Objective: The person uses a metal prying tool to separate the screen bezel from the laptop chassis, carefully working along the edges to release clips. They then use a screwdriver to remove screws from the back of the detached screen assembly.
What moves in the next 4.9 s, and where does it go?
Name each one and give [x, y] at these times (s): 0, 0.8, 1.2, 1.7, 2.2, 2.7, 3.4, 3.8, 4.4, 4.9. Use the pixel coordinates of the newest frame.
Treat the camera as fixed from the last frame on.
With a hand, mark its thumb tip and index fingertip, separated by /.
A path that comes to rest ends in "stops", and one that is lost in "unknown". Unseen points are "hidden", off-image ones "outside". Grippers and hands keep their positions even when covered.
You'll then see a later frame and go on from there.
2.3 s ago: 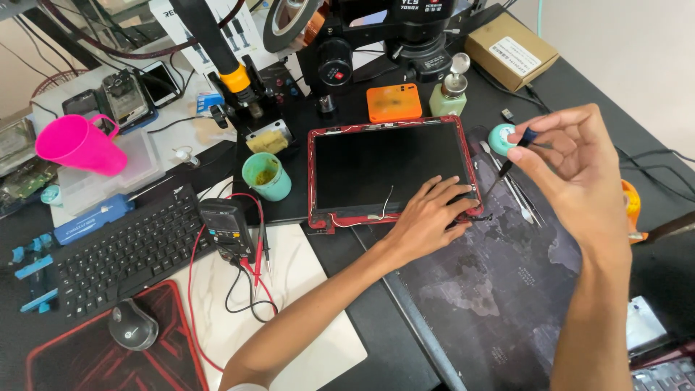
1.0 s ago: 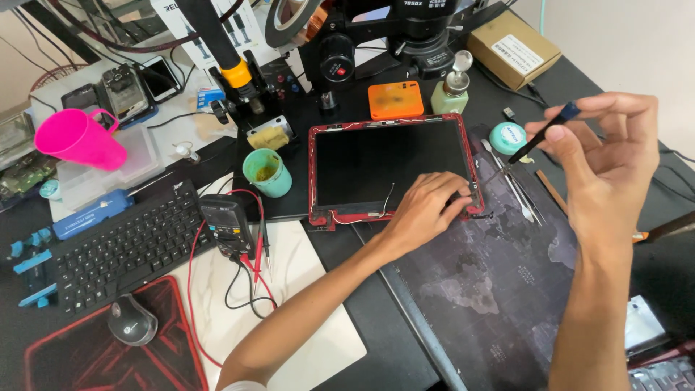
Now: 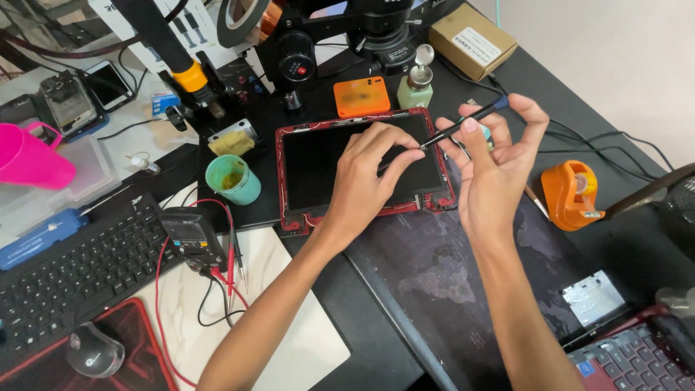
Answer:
black precision screwdriver with blue cap: [447, 131] [412, 131] [267, 185] [247, 189] [249, 188] [255, 197] [241, 198] [244, 202] [254, 191] [254, 193]
left hand: [420, 155]/[410, 144] [352, 134]/[350, 130] [249, 198]/[252, 199] [260, 235]/[256, 221] [266, 237]/[261, 215] [270, 236]/[270, 216] stops
right hand: [473, 123]/[513, 98] [435, 115]/[481, 91] [273, 171]/[285, 136] [253, 181]/[256, 151] [257, 183]/[262, 155] [256, 196]/[266, 165] [234, 198]/[231, 168] [241, 203]/[233, 177] [260, 186]/[254, 156] [261, 184]/[259, 154]

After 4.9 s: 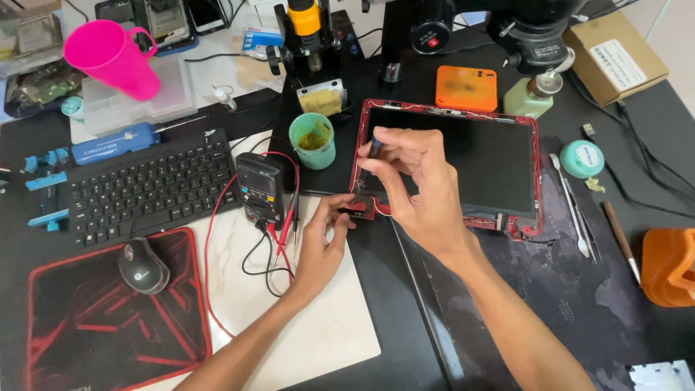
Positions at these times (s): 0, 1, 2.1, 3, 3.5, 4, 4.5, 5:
black precision screwdriver with blue cap: [365, 172] [352, 179] [353, 174] [358, 171] [355, 176] stops
right hand: [372, 164]/[386, 133] [338, 170]/[361, 148] [350, 167]/[359, 146] [359, 162]/[372, 142] [351, 172]/[360, 150] [347, 179]/[360, 155] stops

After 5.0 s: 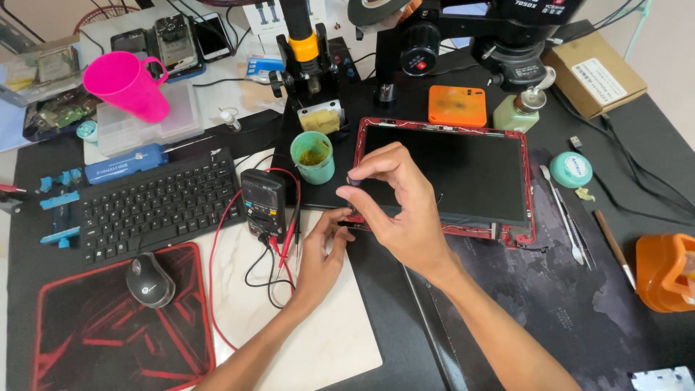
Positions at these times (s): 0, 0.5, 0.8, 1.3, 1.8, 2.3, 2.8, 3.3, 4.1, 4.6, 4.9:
black precision screwdriver with blue cap: [352, 192] [353, 192] [353, 191] [352, 193] [354, 189] [354, 188] [362, 179] [367, 178] [353, 198] [636, 174] [616, 173]
left hand: [346, 230]/[351, 210] [346, 232]/[351, 211] [346, 230]/[350, 211] [346, 230]/[350, 211] [345, 229]/[350, 211] [345, 225]/[351, 211] [342, 222]/[346, 218] [323, 225]/[324, 222] [340, 239]/[325, 224] [459, 263]/[458, 234] [517, 253]/[526, 218]
right hand: [347, 192]/[357, 171] [351, 189]/[362, 170] [349, 190]/[358, 169] [352, 188]/[359, 164] [353, 184]/[361, 163] [358, 183]/[365, 159] [374, 171]/[385, 142] [389, 153]/[411, 120] [362, 184]/[376, 153] [683, 149]/outside [642, 156]/[680, 139]

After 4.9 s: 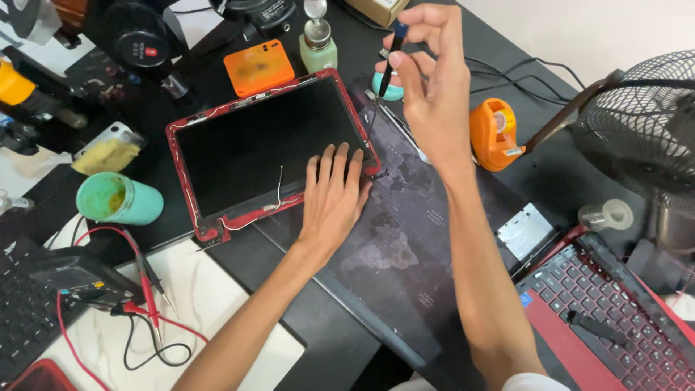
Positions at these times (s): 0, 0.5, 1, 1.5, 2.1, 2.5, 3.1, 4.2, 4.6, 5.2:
black precision screwdriver with blue cap: [386, 80] [384, 80] [375, 93] [370, 96] [371, 98] [368, 94] [365, 96] [358, 95] [362, 72] [369, 75]
left hand: [369, 186]/[357, 153] [342, 186]/[349, 152] [344, 184]/[346, 150] [342, 184]/[341, 150] [343, 186]/[341, 151] [344, 185]/[342, 149] [344, 183]/[341, 149] [339, 194]/[341, 153] [321, 163]/[307, 134] [275, 143]/[269, 140]
right hand: [396, 54]/[411, 25] [391, 55]/[413, 27] [378, 72]/[396, 46] [371, 73]/[394, 50] [375, 72]/[398, 46] [373, 72]/[393, 43] [366, 71]/[391, 50] [353, 77]/[375, 45] [387, 45]/[426, 10] [412, 43]/[449, 14]

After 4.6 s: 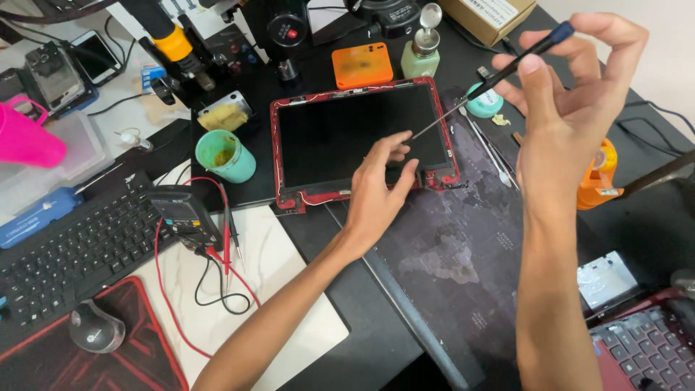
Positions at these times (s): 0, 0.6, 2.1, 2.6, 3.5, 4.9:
black precision screwdriver with blue cap: [485, 86] [485, 90] [464, 132] [480, 124] [467, 131] [463, 134]
left hand: [413, 164]/[408, 135] [380, 136]/[376, 133] [432, 187]/[419, 148] [425, 193]/[431, 173] [408, 191]/[437, 170] [407, 192]/[432, 175]
right hand: [519, 64]/[571, 36] [541, 66]/[586, 44] [478, 106]/[510, 73] [492, 102]/[521, 71] [471, 115]/[499, 87] [470, 118]/[498, 91]

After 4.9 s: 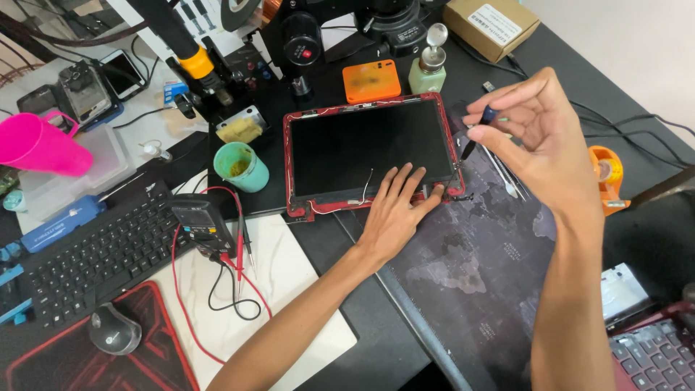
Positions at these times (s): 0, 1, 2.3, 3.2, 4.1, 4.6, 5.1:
black precision screwdriver with blue cap: [470, 147] [467, 142] [466, 145] [460, 149] [470, 136] [467, 134] [475, 121]
left hand: [416, 203]/[440, 186] [423, 206]/[441, 185] [425, 211]/[442, 184] [440, 210]/[436, 186] [427, 197]/[423, 184] [419, 193]/[413, 189] [414, 191]/[408, 190]
right hand: [477, 131]/[503, 106] [475, 131]/[496, 106] [474, 132]/[490, 111] [463, 142]/[486, 115] [494, 115]/[531, 81] [497, 108]/[535, 76] [500, 103]/[547, 65]

